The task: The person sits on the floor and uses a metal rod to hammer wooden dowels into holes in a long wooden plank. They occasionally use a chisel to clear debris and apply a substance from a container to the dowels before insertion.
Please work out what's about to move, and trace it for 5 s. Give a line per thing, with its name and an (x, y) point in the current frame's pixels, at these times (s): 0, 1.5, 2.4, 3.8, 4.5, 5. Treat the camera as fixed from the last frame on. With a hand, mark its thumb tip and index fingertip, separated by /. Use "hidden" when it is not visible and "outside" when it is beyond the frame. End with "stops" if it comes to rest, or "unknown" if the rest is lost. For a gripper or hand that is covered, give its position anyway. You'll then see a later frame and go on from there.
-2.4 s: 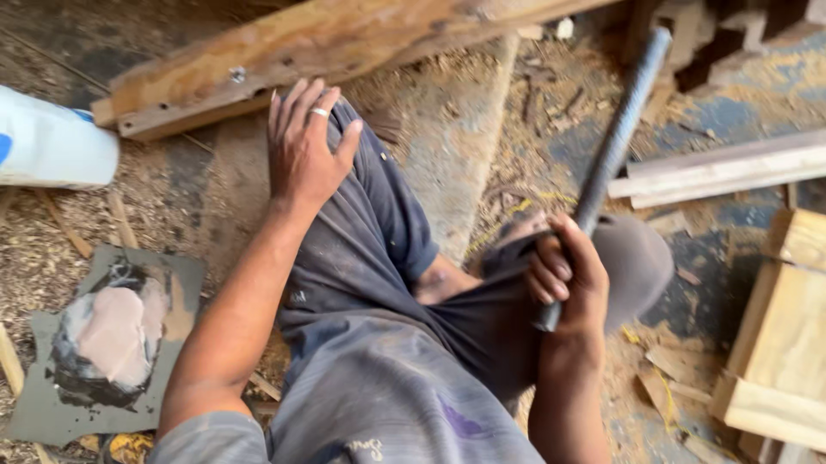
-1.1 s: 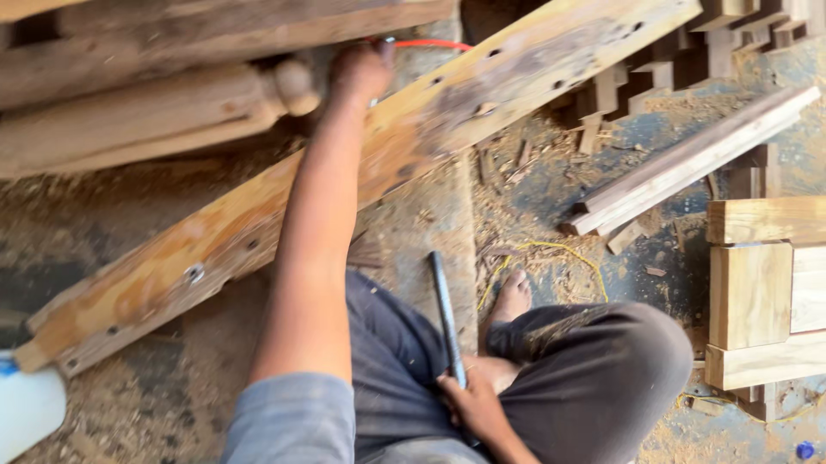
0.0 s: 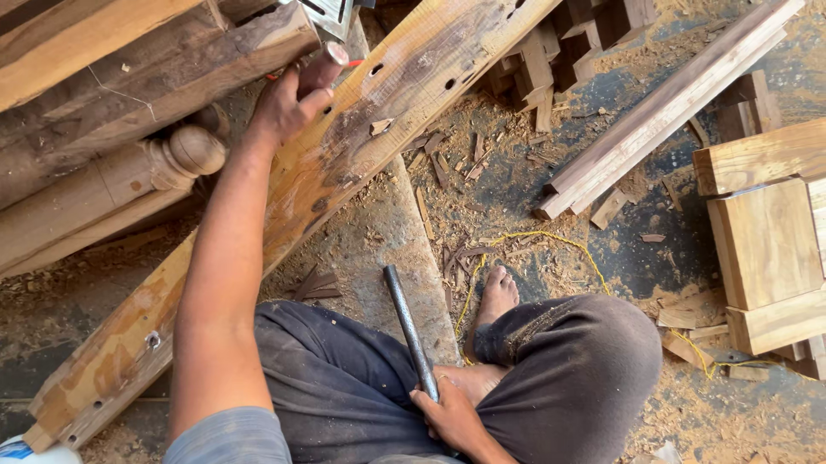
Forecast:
metal rod: (412, 342) (672, 354) (575, 229) (707, 368) (563, 222) (537, 290)
wide chisel with wooden handle: (314, 77) (486, 148) (477, 142) (477, 140) (460, 142) (465, 141)
left hand: (326, 95)/(308, 65) (532, 159)/(543, 145) (533, 158)/(535, 144) (533, 145)/(540, 133) (523, 151)/(520, 140) (522, 143)/(528, 134)
right hand: (414, 392)/(421, 398) (580, 371)/(574, 364) (523, 298)/(534, 320) (671, 323)/(635, 340) (521, 298)/(533, 320) (529, 291)/(539, 312)

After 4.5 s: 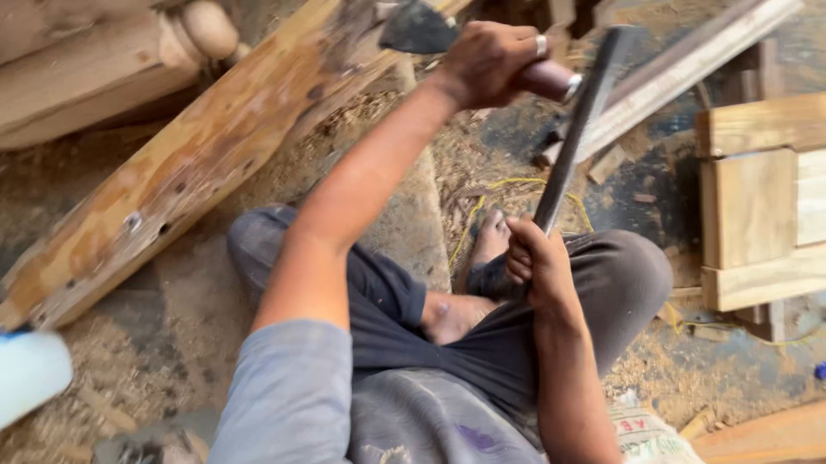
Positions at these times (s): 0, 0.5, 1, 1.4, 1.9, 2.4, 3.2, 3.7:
metal rod: (570, 148) (539, 209) (653, 239) (603, 120) (626, 133) (669, 193) (666, 190) (639, 177)
wide chisel with wooden handle: (480, 55) (485, 51) (477, 55) (429, 129) (404, 166) (373, 162) stops
left hand: (540, 76)/(539, 60) (540, 64)/(548, 51) (527, 67)/(541, 52) (498, 156)/(484, 133) (464, 193)/(460, 172) (415, 178)/(404, 159) (433, 220)/(432, 203) (409, 215)/(402, 201)
right hand: (521, 222)/(529, 244) (531, 210)/(538, 230) (583, 214)/(569, 228) (535, 208)/(545, 228) (605, 167)/(602, 186) (685, 204)/(671, 223) (688, 202)/(678, 208) (652, 183)/(646, 195)

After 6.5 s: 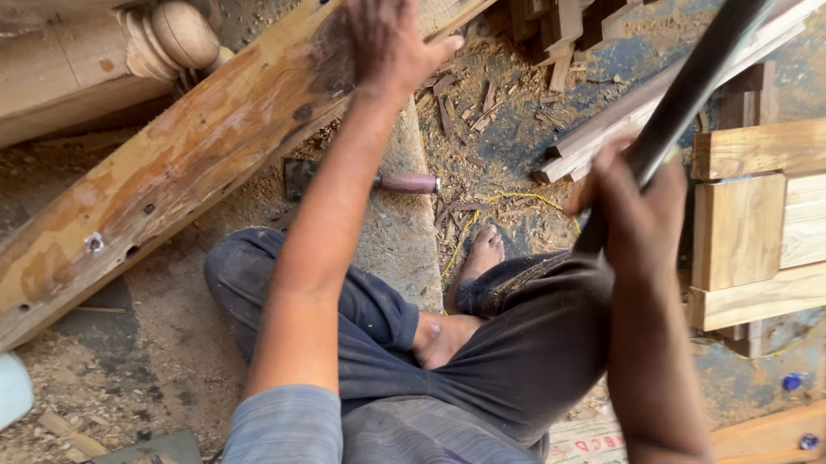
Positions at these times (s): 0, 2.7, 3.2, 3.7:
metal rod: (671, 116) (551, 36) (516, 39) (524, 41)
right hand: (603, 154)/(604, 152) (540, 68)/(547, 52) (529, 83)/(529, 117) (540, 83)/(548, 114)

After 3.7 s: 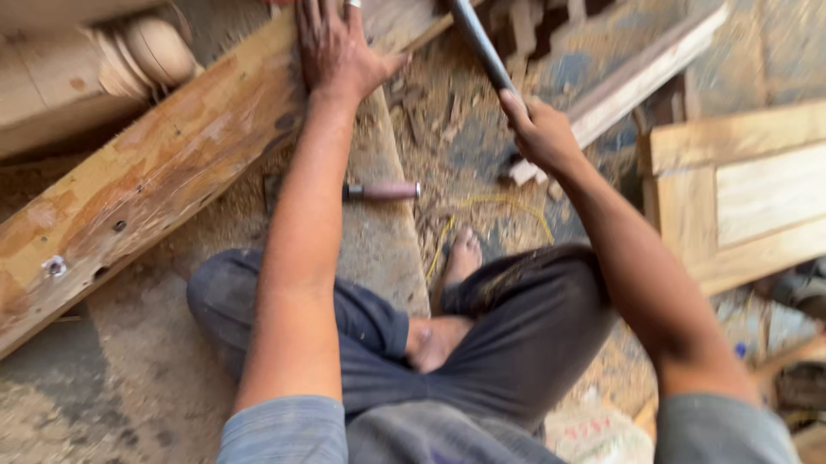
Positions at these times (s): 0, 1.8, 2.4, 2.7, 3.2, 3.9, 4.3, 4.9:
metal rod: (488, 54) hidden hidden hidden hidden (623, 160) (621, 171) (517, 147)
small flat wooden dowel: hidden hidden (268, 268) (269, 254) (236, 306) (205, 255) (185, 222) (450, 169)
left hand: (409, 50)/outside (316, 392)/(285, 342) (347, 334)/(384, 317) (301, 248)/(297, 237) (235, 293)/(231, 285) (240, 312)/(238, 304) (190, 219)/(175, 210) (437, 153)/(440, 153)
right hand: (506, 92)/(514, 120) (588, 172)/(600, 192) (666, 249)/(674, 269) (669, 242)/(676, 263) (665, 198)/(671, 219) (640, 149)/(643, 173) (634, 155)/(633, 170) (489, 186)/(482, 193)

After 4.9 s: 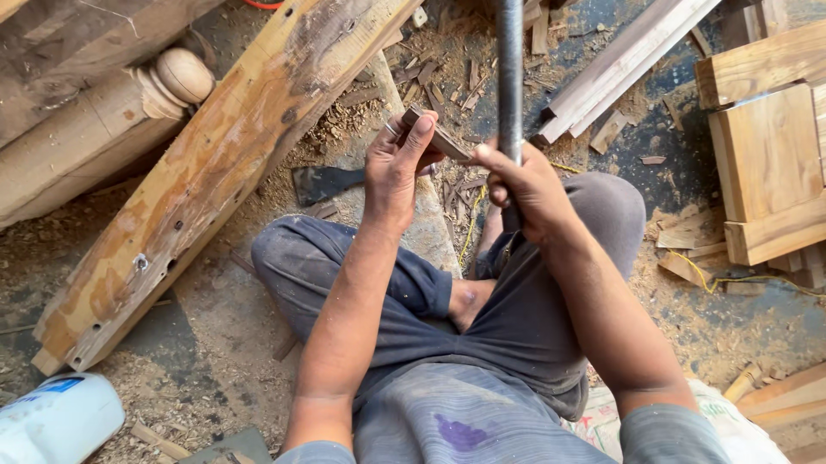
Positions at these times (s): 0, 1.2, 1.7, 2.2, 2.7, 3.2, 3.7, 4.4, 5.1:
metal rod: (511, 103) (546, 114) (557, 117) (553, 115) outside outside outside outside outside
small flat wooden dowel: (438, 137) hidden hidden hidden outside outside outside outside outside
right hand: (485, 148)/(483, 156) (526, 150)/(526, 153) (535, 155)/(533, 154) (536, 153)/(529, 156) outside outside outside outside outside/(568, 17)

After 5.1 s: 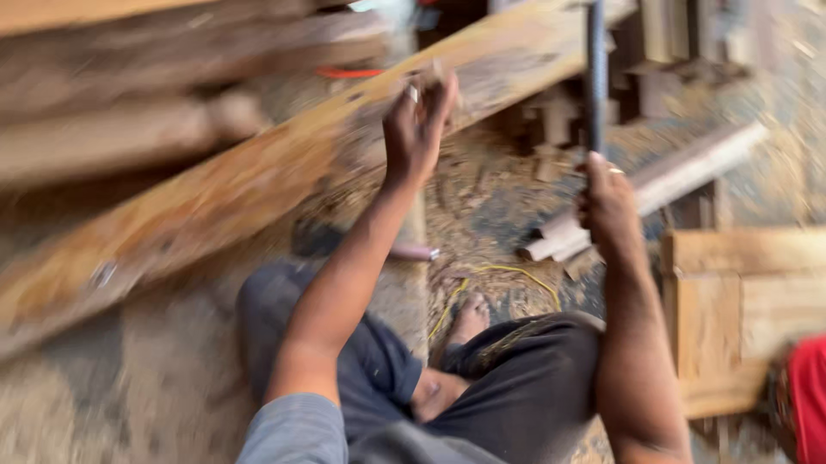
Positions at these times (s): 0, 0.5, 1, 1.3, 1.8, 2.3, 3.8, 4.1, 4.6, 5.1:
small flat wooden dowel: (436, 77) (84, 395) outside outside outside outside outside outside outside outside
left hand: (442, 94)/(443, 93) (76, 398)/(95, 372) outside outside outside outside outside outside outside outside
right hand: (603, 159)/(581, 174) (540, 150)/(534, 168) unknown

